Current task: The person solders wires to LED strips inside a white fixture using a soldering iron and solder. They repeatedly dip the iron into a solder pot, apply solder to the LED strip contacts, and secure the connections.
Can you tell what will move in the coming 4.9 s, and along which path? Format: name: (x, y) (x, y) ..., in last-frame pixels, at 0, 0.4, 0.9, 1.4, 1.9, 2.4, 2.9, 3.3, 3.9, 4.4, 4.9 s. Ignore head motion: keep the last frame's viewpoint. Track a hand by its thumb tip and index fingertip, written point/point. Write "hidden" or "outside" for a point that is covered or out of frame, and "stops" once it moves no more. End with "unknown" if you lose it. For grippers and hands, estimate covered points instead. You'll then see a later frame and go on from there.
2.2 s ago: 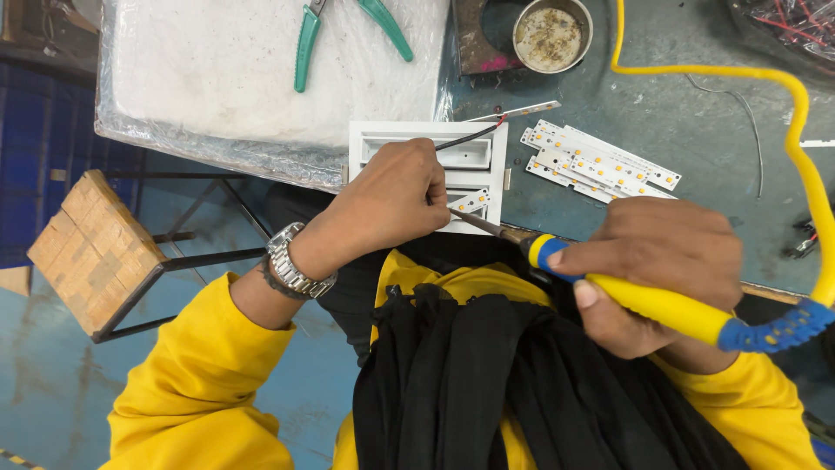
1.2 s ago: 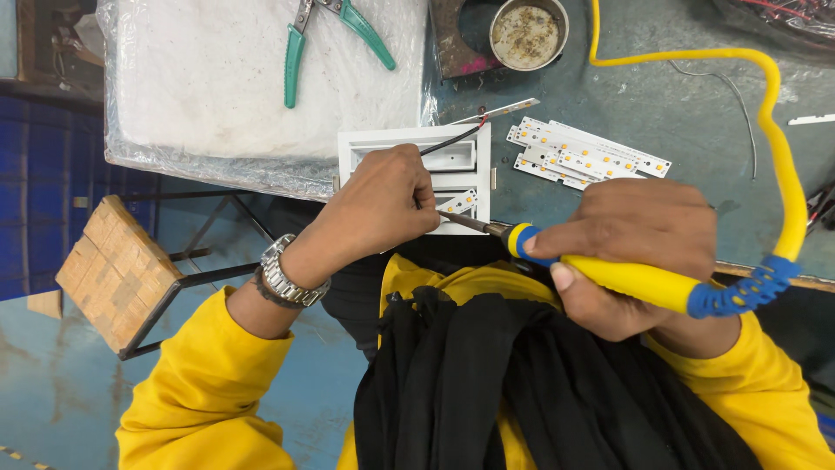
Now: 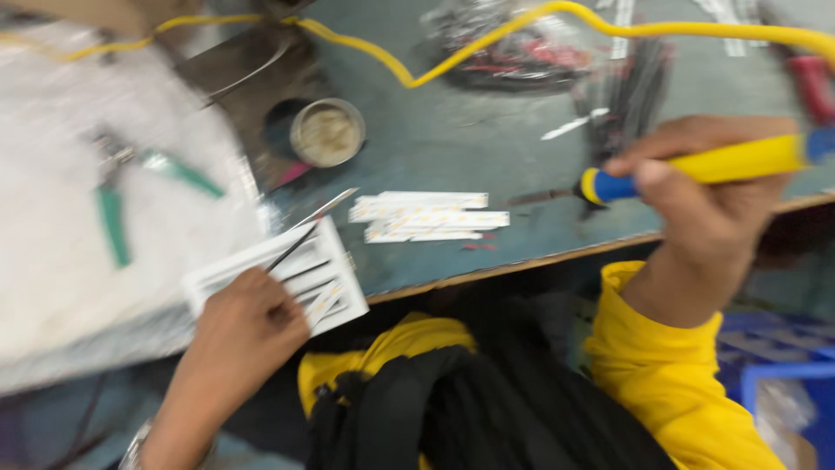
yellow and blue soldering iron: (646, 178) (639, 180) (657, 166) (657, 164) (652, 161) (661, 160) (703, 157) (715, 161) (704, 148) (700, 145) (629, 168)
white LED strip: (320, 305) (307, 313) (311, 312) (315, 312) (315, 314) (317, 316) (309, 311) (308, 314) (308, 314) (307, 314) (332, 289)
left hand: (297, 316)/(283, 313) (287, 327)/(281, 327) (296, 328)/(284, 322) (295, 327)/(288, 325) (295, 329)/(288, 327) (298, 327)/(294, 322) (293, 328)/(287, 316) (293, 327)/(286, 316) (291, 326)/(284, 320) (292, 326)/(285, 318) (310, 298)/(304, 299)
right hand: (652, 176)/(633, 170) (635, 170)/(619, 173) (654, 155)/(639, 158) (658, 154)/(635, 157) (659, 153)/(639, 155) (672, 152)/(651, 154) (737, 155)/(711, 147) (757, 150)/(776, 132) (748, 128)/(792, 113) (741, 124)/(776, 110) (654, 170)/(646, 162)

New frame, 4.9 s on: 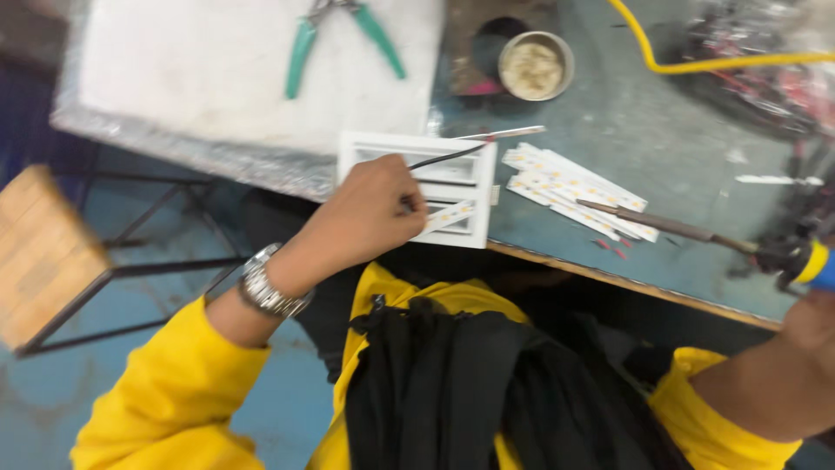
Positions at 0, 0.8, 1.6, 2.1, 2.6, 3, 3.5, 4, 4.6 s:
yellow and blue soldering iron: (789, 257) (576, 285) (577, 283) (572, 281) (576, 282) (622, 229) (528, 187) (471, 172) (551, 183)
white LED strip: (441, 218) (448, 214) (451, 210) (449, 211) (451, 212) (431, 218) (410, 207) (408, 230) (432, 221)
left hand: (418, 215)/(411, 213) (424, 214)/(416, 213) (426, 213)/(413, 214) (426, 213)/(415, 214) (427, 213)/(414, 214) (425, 209)/(419, 207) (392, 210)/(400, 201) (371, 229)/(364, 219) (394, 242)/(382, 240)
right hand: (821, 272)/(812, 261) (591, 293)/(582, 273) (598, 295)/(588, 270) (590, 291)/(582, 268) (602, 296)/(594, 272) (620, 305)/(657, 248) (482, 238)/(489, 232) (416, 246)/(435, 222) (459, 238)/(524, 207)

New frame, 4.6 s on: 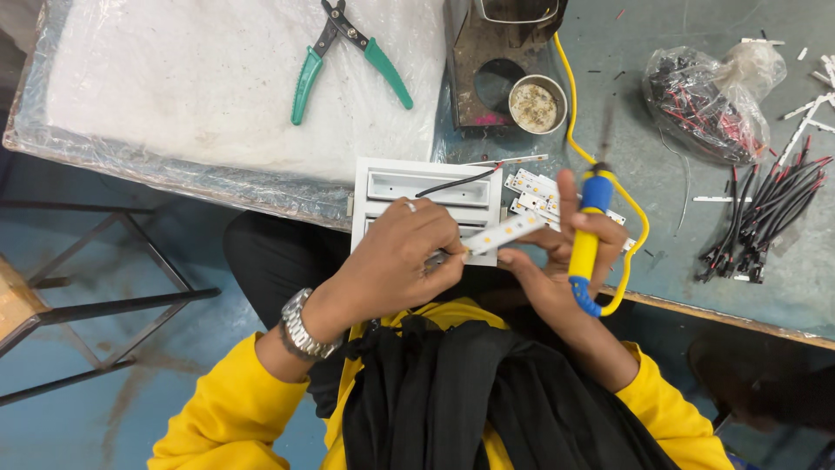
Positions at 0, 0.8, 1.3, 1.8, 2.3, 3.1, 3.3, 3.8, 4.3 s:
yellow and blue soldering iron: (595, 202) (568, 199) (566, 179) (567, 179) (572, 185) (577, 193) (636, 213) (680, 264) (625, 271)
white LED strip: (489, 239) (481, 223) (481, 212) (471, 217) (473, 217) (476, 224) (473, 225) (484, 219) (483, 219)
left hand: (459, 258)/(449, 257) (461, 235)/(455, 233) (467, 227)/(462, 227) (457, 231)/(450, 230) (457, 233)/(448, 231) (453, 242)/(445, 243) (453, 243)/(446, 244) (462, 234)/(454, 236) (460, 236)/(451, 237)
right hand: (505, 255)/(574, 224) (497, 232)/(532, 228) (501, 213)/(537, 209) (502, 212)/(536, 208) (503, 214)/(534, 215) (517, 222)/(544, 218) (596, 251)/(613, 244) (740, 272)/(735, 247) (655, 275)/(639, 260)

